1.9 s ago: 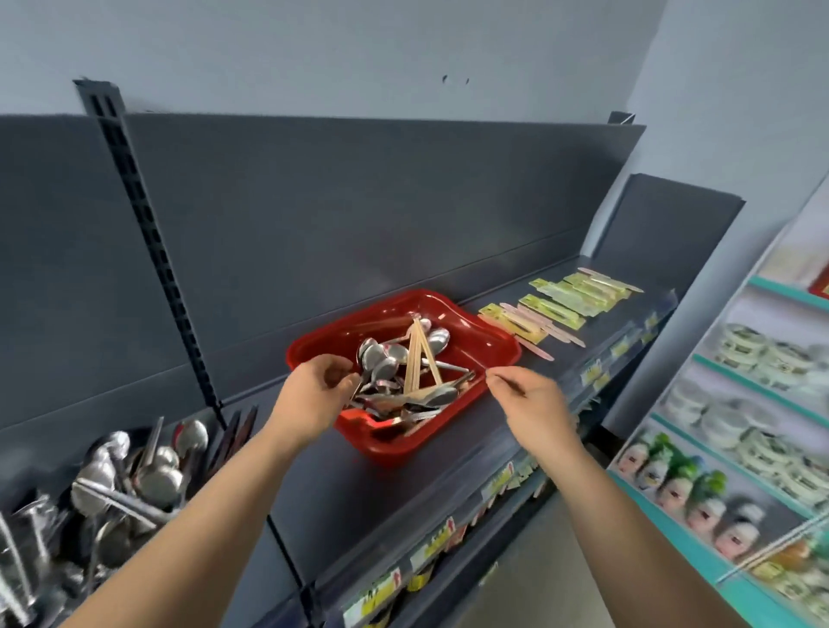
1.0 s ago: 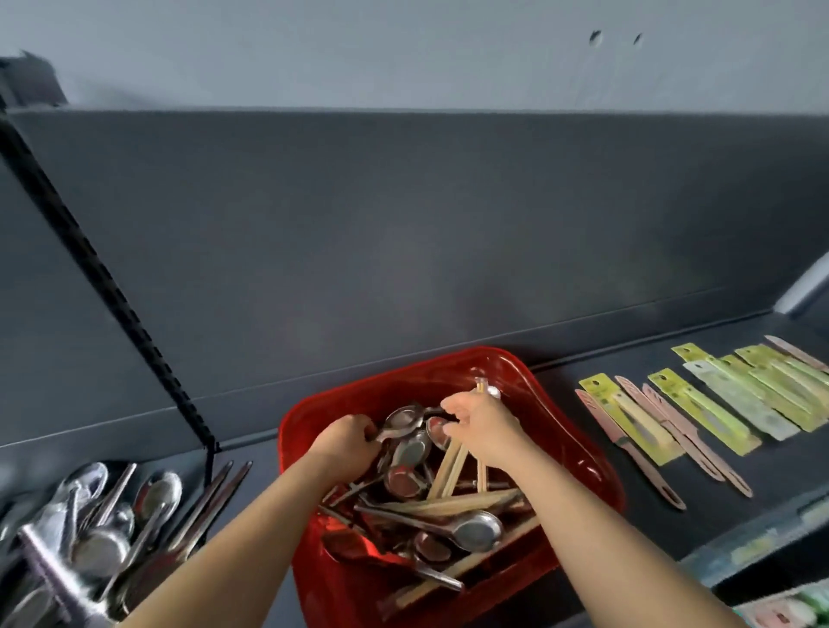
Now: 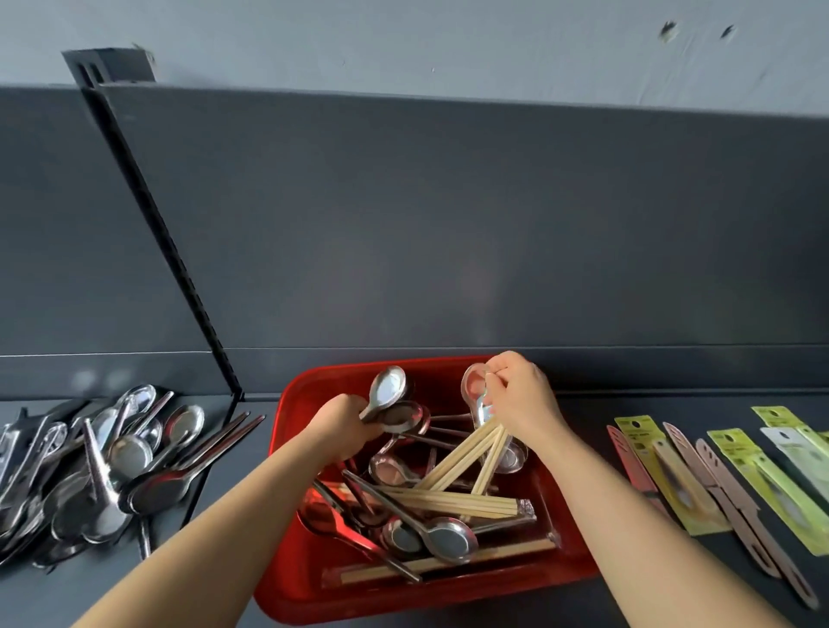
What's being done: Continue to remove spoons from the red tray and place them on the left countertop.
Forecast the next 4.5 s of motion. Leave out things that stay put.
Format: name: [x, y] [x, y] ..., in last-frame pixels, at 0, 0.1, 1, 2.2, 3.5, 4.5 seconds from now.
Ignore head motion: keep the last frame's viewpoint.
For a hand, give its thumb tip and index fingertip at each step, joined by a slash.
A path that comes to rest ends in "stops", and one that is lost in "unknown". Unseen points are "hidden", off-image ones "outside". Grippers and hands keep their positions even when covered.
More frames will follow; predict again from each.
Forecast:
bunch of metal spoons: [381, 396] [375, 382] [314, 386] [59, 421] hidden hidden
bunch of metal spoons: [477, 388] [470, 381] [402, 388] [153, 446] hidden hidden
left hand: [381, 428]/[364, 431] [377, 407]/[371, 412] [328, 390]/[323, 426] [71, 423]/[43, 441] [420, 499]/[416, 464] [356, 425]/[358, 433]
right hand: [491, 372]/[485, 372] [482, 363]/[476, 358] [420, 350]/[416, 358] [185, 419]/[184, 404] [510, 464]/[504, 461] [471, 422]/[455, 409]

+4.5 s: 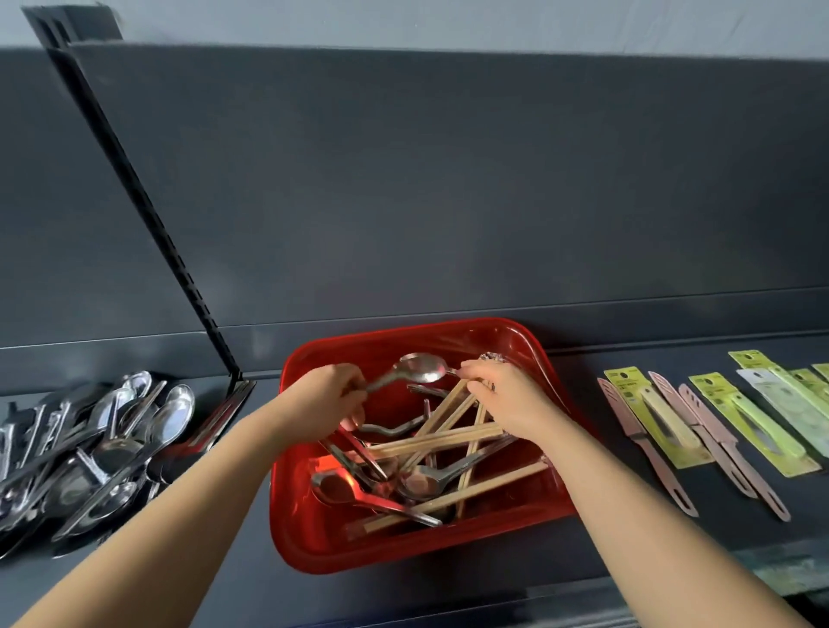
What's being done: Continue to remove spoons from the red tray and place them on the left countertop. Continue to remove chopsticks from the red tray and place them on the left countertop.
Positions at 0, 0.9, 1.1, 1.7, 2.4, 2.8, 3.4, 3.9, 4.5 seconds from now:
bunch of metal spoons: [399, 374] [379, 377] [384, 392] [309, 314] [37, 400] [44, 419] hidden hidden hidden
bunch of metal spoons: [460, 375] [437, 383] [452, 366] [400, 316] [127, 419] [149, 433] hidden hidden hidden
bunch of wrapped chopsticks: [427, 443] [427, 443] [427, 443] [427, 443] [427, 443] [427, 443] [427, 443] [427, 443] [416, 367]
left hand: [360, 393]/[362, 400] [373, 428]/[366, 418] [360, 395]/[358, 408] [287, 336]/[286, 356] outside [17, 435]/[26, 441] [85, 391]/[99, 371] [372, 434]/[381, 404] [391, 412]/[388, 408]
right hand: [471, 383]/[454, 372] [457, 388]/[452, 387] [459, 382]/[451, 384] [403, 283]/[416, 309] [132, 389]/[157, 396] [150, 394]/[163, 407] [218, 369]/[246, 356] [481, 421]/[483, 411] [498, 423]/[498, 392]

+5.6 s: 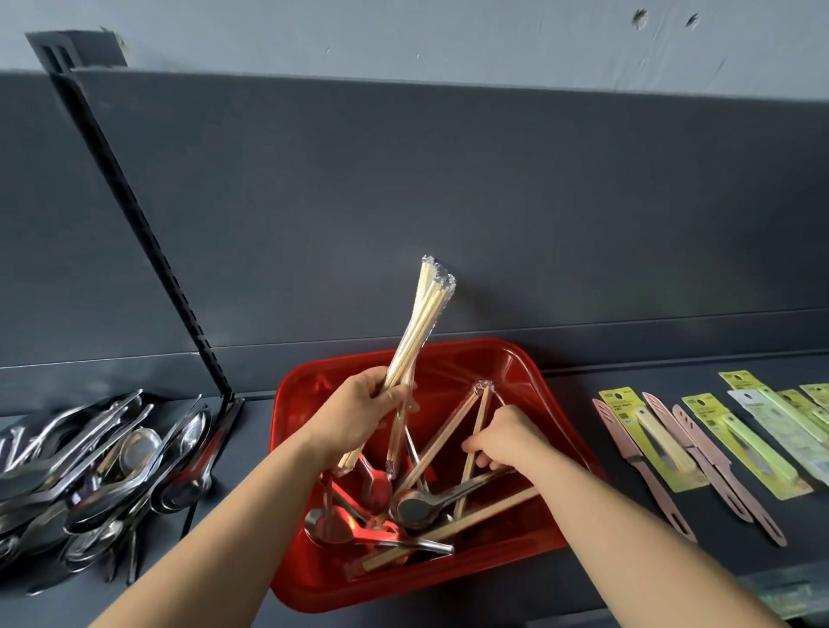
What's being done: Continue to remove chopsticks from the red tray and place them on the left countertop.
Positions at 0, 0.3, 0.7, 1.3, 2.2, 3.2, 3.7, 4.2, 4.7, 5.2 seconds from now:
bunch of wrapped chopsticks: [404, 356] [415, 348] [431, 402] [357, 347] [318, 381] [303, 383] [263, 366] outside outside outside
wrapped chopstick pairs: [473, 447] [497, 401] [537, 387] [459, 445] [442, 453] [450, 425] [414, 353] outside outside outside
left hand: [406, 383]/[415, 385] [428, 382]/[413, 385] [420, 466]/[408, 441] [370, 371]/[368, 384] [338, 394]/[342, 413] [325, 392]/[333, 413] [291, 379]/[297, 398] outside outside outside
right hand: [462, 444]/[478, 449] [487, 392]/[494, 405] [528, 383]/[521, 387] [466, 488]/[462, 474] [466, 501]/[473, 479] [461, 450]/[477, 444] [410, 380]/[412, 368] [24, 456]/outside outside outside

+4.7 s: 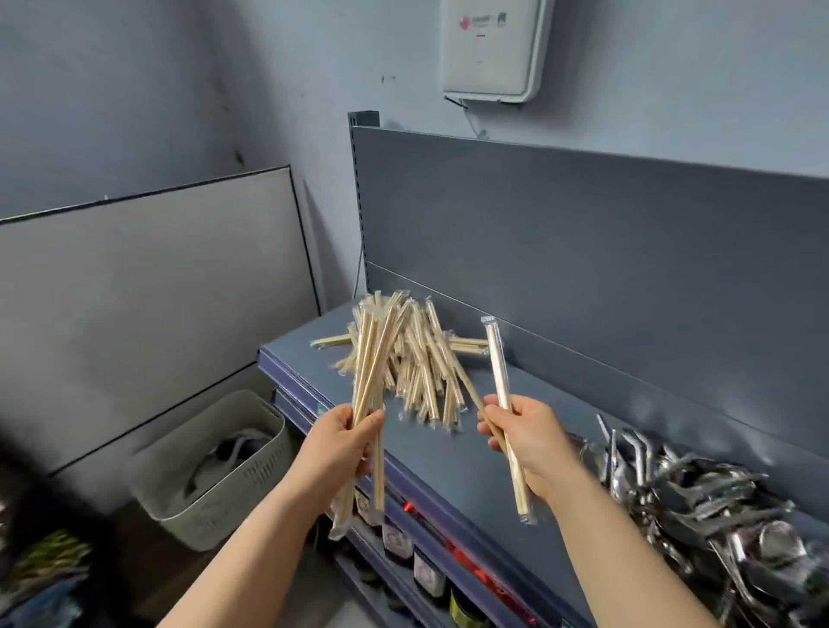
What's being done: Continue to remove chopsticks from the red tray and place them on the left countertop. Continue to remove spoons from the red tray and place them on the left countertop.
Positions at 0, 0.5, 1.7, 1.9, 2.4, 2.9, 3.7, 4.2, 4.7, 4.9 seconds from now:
bunch of wrapped chopsticks: [365, 401] [375, 325] hidden hidden hidden hidden hidden hidden hidden hidden
wrapped chopstick pairs: [501, 408] [455, 344] [407, 341] hidden hidden hidden hidden hidden hidden hidden
left hand: [383, 409]/[377, 429] [382, 330]/[367, 338] [409, 321]/[417, 313] [440, 362]/[448, 353] [715, 601]/[731, 602] outside outside outside outside outside
right hand: [489, 413]/[483, 406] [453, 346]/[451, 356] [476, 375]/[492, 379] [547, 460]/[562, 458] outside unknown

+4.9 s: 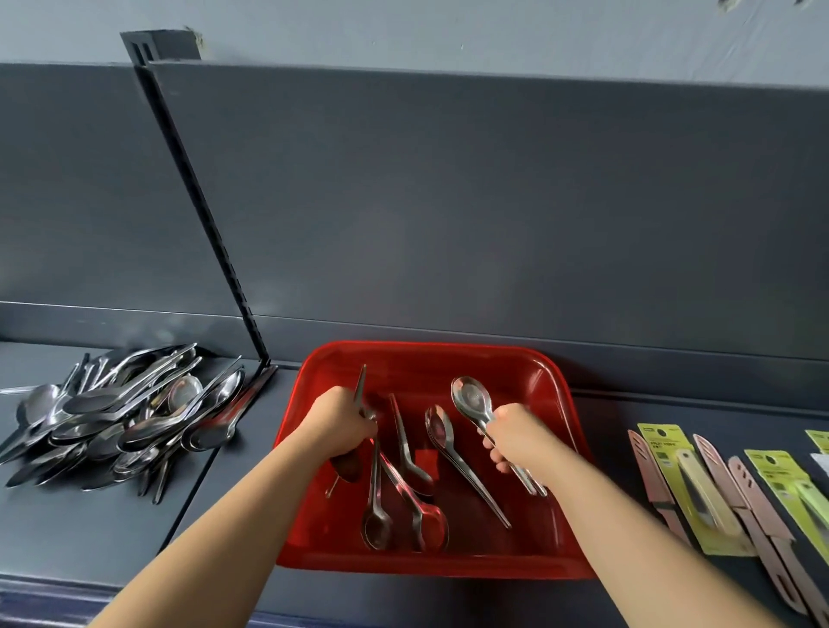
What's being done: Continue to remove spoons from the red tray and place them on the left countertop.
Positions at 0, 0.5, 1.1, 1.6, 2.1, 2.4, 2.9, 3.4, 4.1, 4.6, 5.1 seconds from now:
bunch of metal spoons: [350, 430] [363, 433] [153, 418] [116, 412] hidden hidden hidden hidden hidden hidden hidden
bunch of metal spoons: [487, 425] [472, 419] [278, 368] [194, 380] [220, 407] [220, 407] [220, 407] [220, 407] [220, 407] [220, 407] hidden
bunch of metal spoons: [395, 492] [395, 492] [395, 492] [395, 492] [395, 492] [395, 492] [377, 487] [359, 436] [380, 448] [407, 486] [172, 355]
bunch of metal spoons: [460, 460] [460, 460] [460, 460] [460, 460] [460, 460] [460, 460] [461, 455] [475, 438] [483, 413] [497, 410] [318, 317]
left hand: [366, 428]/[354, 428] [392, 413]/[381, 419] [181, 378]/[168, 403] [135, 386]/[117, 394] [158, 352]/[151, 336] [338, 390]/[337, 371] [381, 451]/[371, 452] [403, 404]/[376, 424] [411, 419]/[395, 433] [451, 500]/[444, 486] [174, 312]/[178, 330]
right hand: [495, 430]/[484, 436] [470, 428]/[471, 439] [310, 380]/[301, 402] [226, 387]/[211, 401] [267, 356]/[268, 346] [423, 425]/[438, 413] [466, 477]/[479, 474] [497, 456]/[508, 456] [492, 434]/[493, 452] [506, 435]/[505, 452] [337, 344]/[350, 365]

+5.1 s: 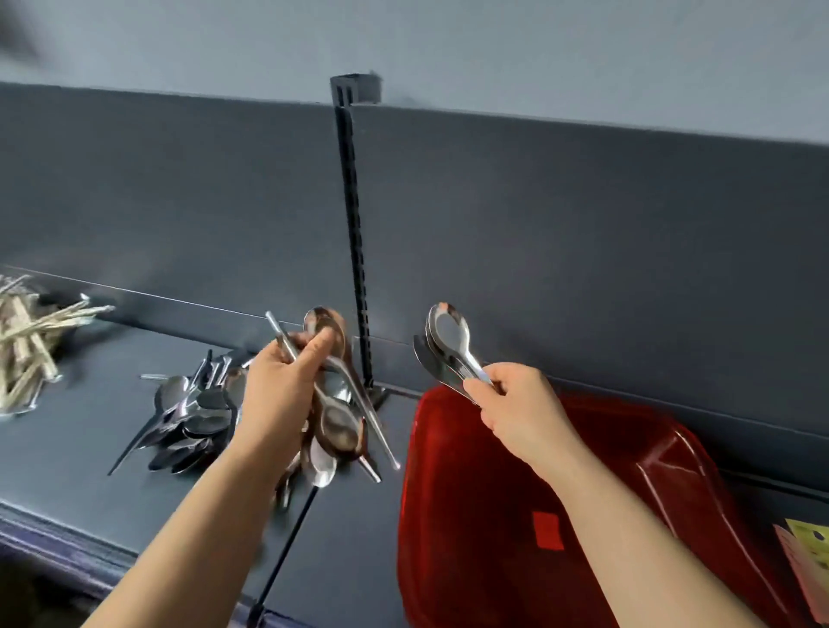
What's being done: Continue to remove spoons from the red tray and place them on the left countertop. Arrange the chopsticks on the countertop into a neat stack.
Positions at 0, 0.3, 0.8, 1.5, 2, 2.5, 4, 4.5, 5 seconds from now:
bunch of metal spoons: [330, 375] [238, 377] [251, 383] [262, 407] hidden hidden hidden hidden hidden
bunch of metal spoons: [456, 352] [314, 361] [313, 370] [297, 376] [297, 376] hidden hidden hidden hidden
bundle of wrapped chopsticks: hidden hidden hidden hidden hidden outside outside outside [28, 306]
wrapped chopstick pair: hidden hidden hidden hidden hidden [12, 331] outside outside [17, 303]
left hand: [330, 332]/[331, 350] [244, 342]/[242, 356] [261, 344]/[253, 354] [253, 347]/[235, 325] [46, 346]/[54, 340] outside outside [2, 301]/[2, 309] [62, 343]/[65, 334]
right hand: [471, 382]/[487, 407] [326, 383]/[321, 394] [325, 387]/[317, 393] [308, 382]/[320, 373] [181, 334]/[191, 326] [23, 337]/[34, 345] outside outside/[6, 268] outside

